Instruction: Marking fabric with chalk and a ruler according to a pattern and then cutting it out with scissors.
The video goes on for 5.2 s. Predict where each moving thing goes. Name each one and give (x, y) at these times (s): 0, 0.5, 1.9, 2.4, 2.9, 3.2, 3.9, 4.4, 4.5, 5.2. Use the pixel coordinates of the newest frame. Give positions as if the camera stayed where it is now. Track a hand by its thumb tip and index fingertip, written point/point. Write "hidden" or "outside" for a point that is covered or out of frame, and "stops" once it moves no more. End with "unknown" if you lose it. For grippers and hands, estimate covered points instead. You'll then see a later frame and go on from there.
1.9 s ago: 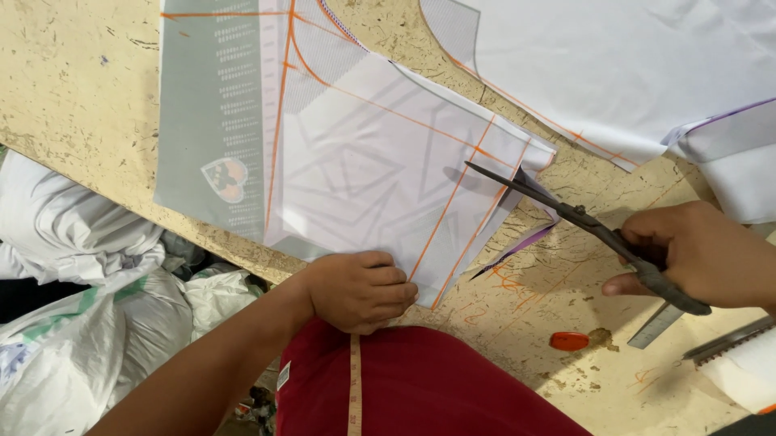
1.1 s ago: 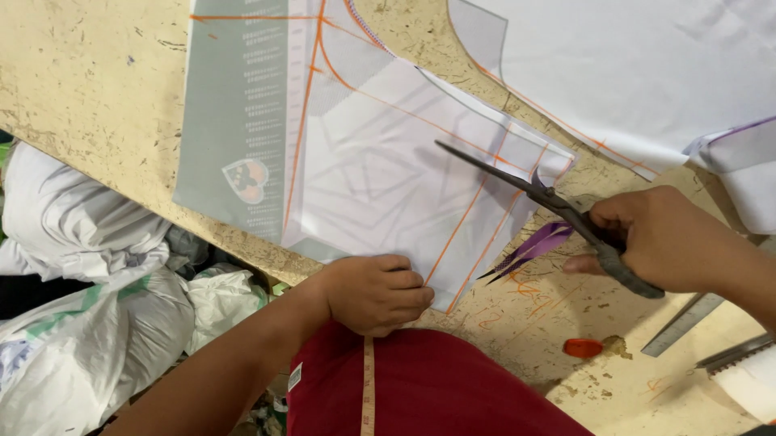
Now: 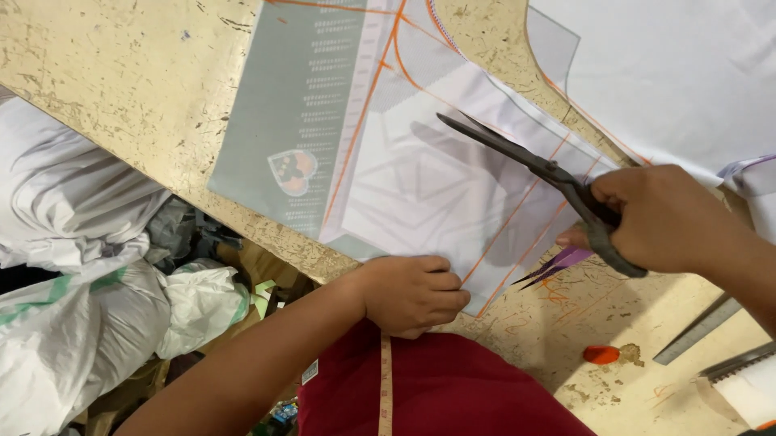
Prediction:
black tailor's scissors: (548, 171) (518, 147) (417, 173) (392, 160) (515, 79) (494, 35) (415, 20) (395, 16) (424, 15) (577, 346)
narrow fabric trimming with purple end: (521, 121) (521, 121) (521, 121) (521, 121) (521, 121) (521, 121) (521, 121) (521, 121) (521, 121) (475, 83)
left hand: (434, 324)/(442, 310) (428, 332)/(441, 312) (292, 117)/(297, 11) (287, 120)/(291, 9) (318, 170)/(307, 90) (318, 168)/(312, 94) (313, 165)/(313, 97) (323, 171)/(322, 101) (326, 172)/(322, 101) (328, 32)/(315, 6)
right hand: (563, 241)/(620, 227) (532, 212)/(576, 203) (381, 221)/(415, 236) (343, 207)/(369, 233) (540, 155)/(566, 134) (547, 101)/(566, 67) (462, 92)/(500, 27) (443, 93)/(488, 35) (463, 104)/(504, 71) (512, 358)/(519, 362)

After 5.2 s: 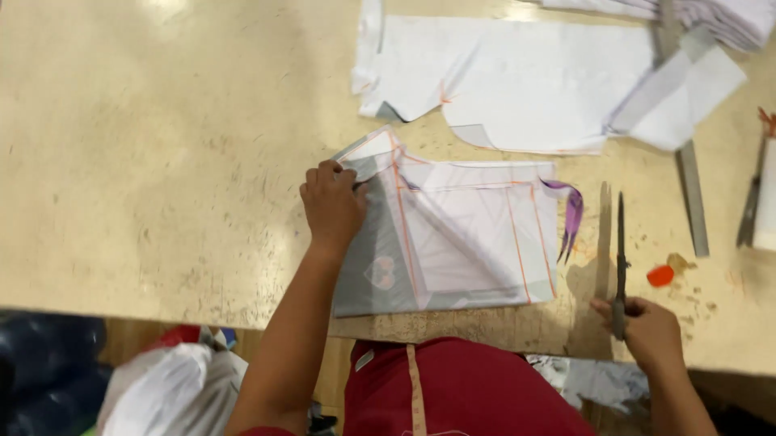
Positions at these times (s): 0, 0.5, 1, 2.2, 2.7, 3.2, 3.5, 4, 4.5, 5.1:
large white fabric offcut: (509, 79) (509, 79) (509, 79) (531, 92) (625, 234) (751, 423) hidden hidden hidden hidden
narrow fabric trimming with purple end: (443, 176) (439, 168) (528, 339) (502, 142) hidden hidden hidden hidden hidden hidden
short white fabric strip: (367, 48) (367, 48) (367, 48) (367, 48) (367, 48) (436, 97) (631, 398) hidden hidden hidden
left hand: (363, 188)/(353, 181) (356, 170)/(356, 167) (506, 364)/(527, 353) (522, 150)/(539, 128) (390, 129)/(386, 118) (449, 123)/(448, 113) (601, 391)/(631, 377) (393, 266)/(375, 233) (417, 224)/(390, 192) (419, 224)/(392, 186)
right hand: (592, 304)/(602, 309) (600, 294)/(620, 282) (515, 329)/(540, 290) (523, 139)/(540, 95) unknown

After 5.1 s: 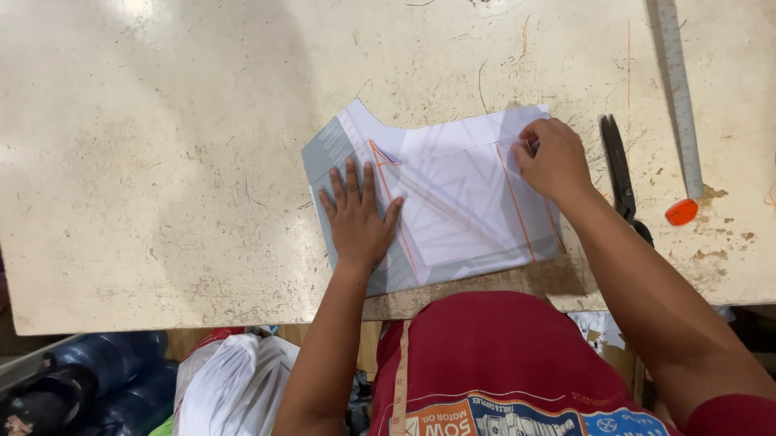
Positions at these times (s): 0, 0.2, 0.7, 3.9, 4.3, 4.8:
metal L-shaped ruler: (677, 85) (677, 85) (677, 85) (677, 85) outside (515, 78)
grey and white chalk-marked fabric panel: (430, 203) (429, 204) (427, 196) (467, 190) stops
left hand: (401, 199)/(367, 164) (401, 201)/(367, 166) (410, 204)/(368, 161) (446, 254)/(420, 216) (446, 255)/(427, 233) (496, 134)/(519, 93)
right hand: (516, 149)/(524, 141) (521, 153)/(523, 136) (497, 174)/(496, 148) outside (692, 103)/(708, 82) (737, 238)/(731, 197)

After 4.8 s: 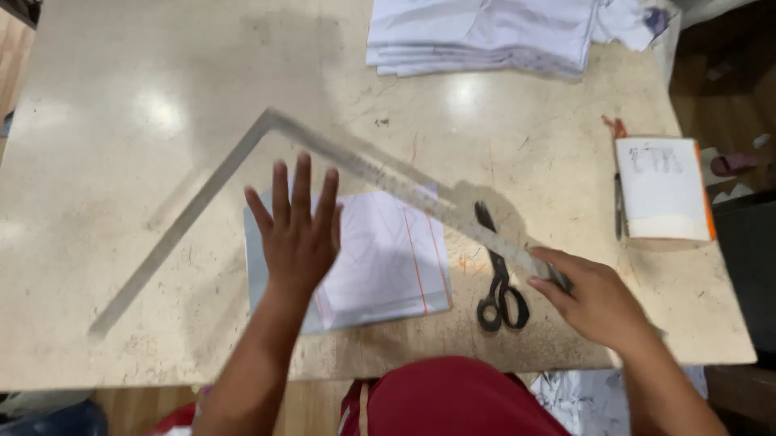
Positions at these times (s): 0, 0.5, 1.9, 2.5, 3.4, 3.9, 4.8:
metal L-shaped ruler: (352, 161) (238, 241) (440, 225) (443, 228) (441, 236) (441, 240) (433, 234)
orange tailor's chalk: (550, 275) (550, 275) (390, 429) (408, 347) (414, 324) (407, 313) (405, 313)
left hand: (333, 196)/(332, 168) (306, 223)/(308, 223) (436, 270)/(434, 270) (440, 273)/(431, 273) (437, 270)/(437, 270) (436, 270)/(436, 271) (430, 258)/(431, 260)
right hand: (534, 281)/(532, 250) (592, 279)/(591, 267) (379, 431)/(382, 425) (395, 345)/(409, 335) (406, 321)/(414, 315) (396, 310)/(405, 303) (393, 313)/(399, 303)

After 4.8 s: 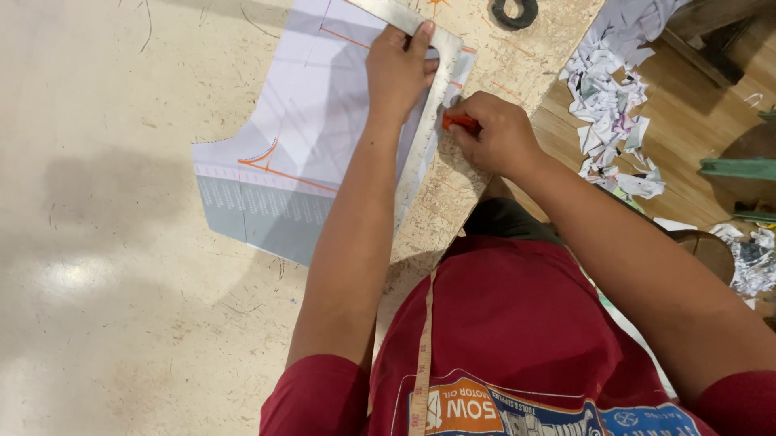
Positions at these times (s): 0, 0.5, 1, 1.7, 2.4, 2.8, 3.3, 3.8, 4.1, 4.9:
metal L-shaped ruler: (394, 15) (336, 43) (346, 75) (354, 85) (368, 90) (367, 89) (370, 91) (376, 93) (369, 89) (382, 98)
orange tailor's chalk: (458, 121) (456, 126) (524, 164) (497, 191) (478, 206) (469, 214) (469, 214) (462, 212) (454, 184) (441, 210)
left hand: (430, 24)/(428, 32) (386, 63)/(387, 65) (409, 108)/(405, 110) (414, 114)/(410, 115) stops
right hand: (454, 129)/(448, 114) (455, 130)/(448, 123) (523, 171)/(533, 153) (495, 196)/(499, 174) (477, 213)/(475, 200) (468, 221)/(467, 210) (469, 220)/(468, 209) (461, 218)/(459, 204) (458, 189)/(447, 134) (446, 214)/(425, 166)

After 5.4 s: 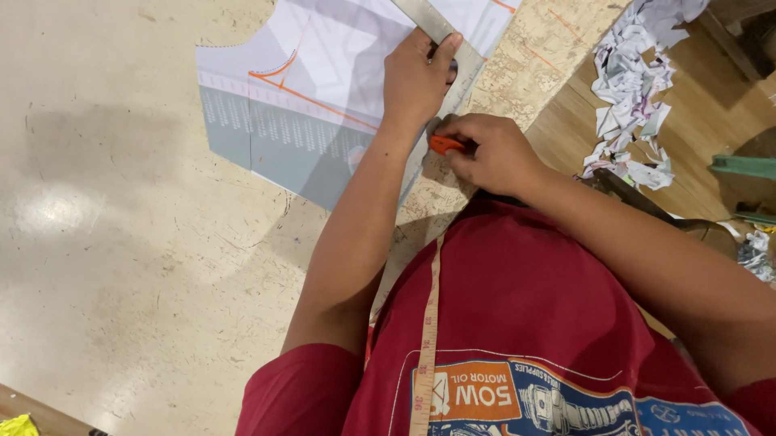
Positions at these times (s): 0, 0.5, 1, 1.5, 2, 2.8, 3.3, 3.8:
metal L-shaped ruler: (427, 17) (426, 18) (427, 19) (384, 4) (348, 19) (342, 23) outside outside
orange tailor's chalk: (445, 144) (454, 140) (448, 141) (447, 143) (467, 151) (470, 154) outside hidden
left hand: (454, 38)/(451, 45) (455, 39)/(451, 43) (455, 38)/(451, 45) (418, 19)/(416, 27) (393, 47)/(392, 55) (389, 46)/(389, 51) (427, 28)/(407, 48) outside
right hand: (453, 154)/(438, 134) (462, 150)/(454, 134) (456, 152)/(444, 135) (448, 147)/(446, 141) (467, 156)/(454, 142) (474, 164)/(463, 148) outside outside

